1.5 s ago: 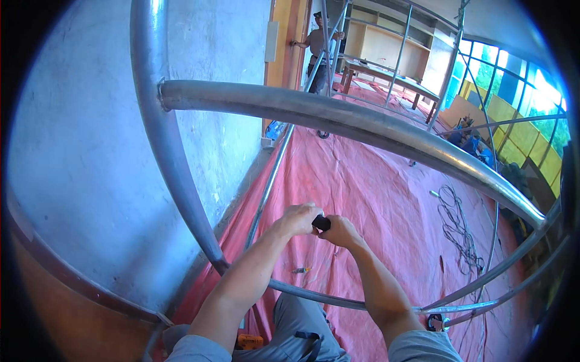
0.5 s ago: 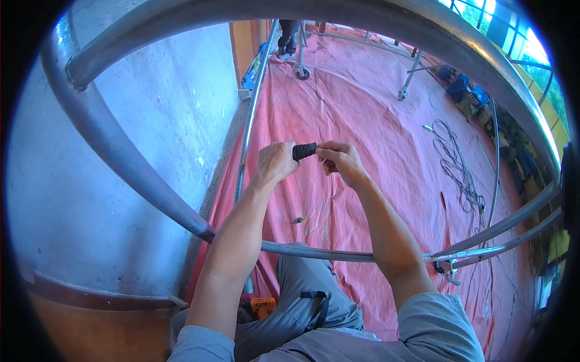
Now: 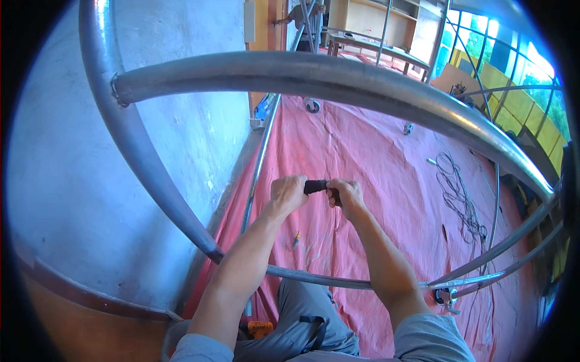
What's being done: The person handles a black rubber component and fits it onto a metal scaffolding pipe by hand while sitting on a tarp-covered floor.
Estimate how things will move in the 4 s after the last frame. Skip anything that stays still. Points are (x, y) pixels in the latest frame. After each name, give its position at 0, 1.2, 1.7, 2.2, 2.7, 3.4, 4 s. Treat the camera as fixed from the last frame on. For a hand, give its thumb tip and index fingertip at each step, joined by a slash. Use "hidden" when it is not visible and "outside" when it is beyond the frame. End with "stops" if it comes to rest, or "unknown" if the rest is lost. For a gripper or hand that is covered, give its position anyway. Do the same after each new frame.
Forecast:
black rubber cylindrical component: (314, 186) (312, 183) (310, 184) (308, 186) (306, 184) stops
right hand: (332, 182)/(330, 189) (329, 180)/(324, 185) (328, 180)/(327, 183) (323, 187)/(322, 189) (324, 185)/(320, 186) (321, 187)/(317, 188) (322, 184)/(319, 179)

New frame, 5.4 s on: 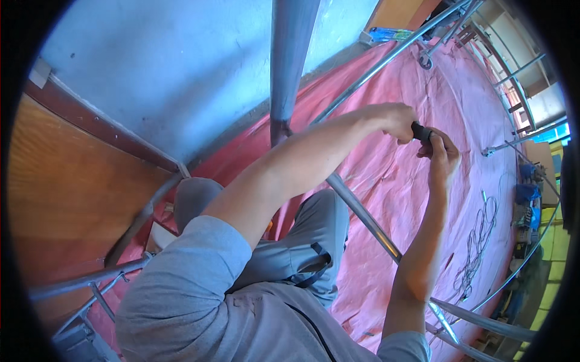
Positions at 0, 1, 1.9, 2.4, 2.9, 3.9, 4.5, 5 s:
black rubber cylindrical component: (421, 133) (408, 138) (336, 173) (315, 175) (295, 212) hidden hidden hidden
thin metal bit: hidden hidden hidden hidden (198, 220) (198, 220) (196, 183) (198, 125)
left hand: (402, 142)/(405, 139) (397, 144)/(415, 126) (348, 177)/(343, 168) (318, 187)/(317, 168) (297, 215)/(292, 211) (211, 212)/(205, 210) (203, 175)/(200, 172) (200, 131)/(198, 123)
right hand: (437, 137)/(430, 130) (413, 138)/(401, 136) (350, 186)/(341, 171) (353, 153)/(345, 154) (344, 177)/(344, 163) (325, 185)/(320, 178) (317, 183)/(323, 183) (314, 179)/(321, 171)

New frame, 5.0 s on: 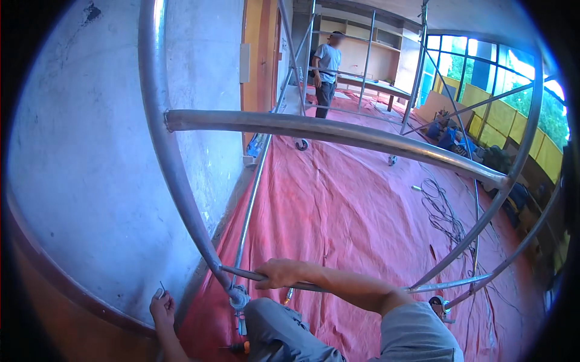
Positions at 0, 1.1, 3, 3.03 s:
left hand: (165, 296)/(161, 290) (193, 291)/(190, 285) unknown
right hand: (258, 288)/(261, 281) (310, 298)/(309, 290) unknown

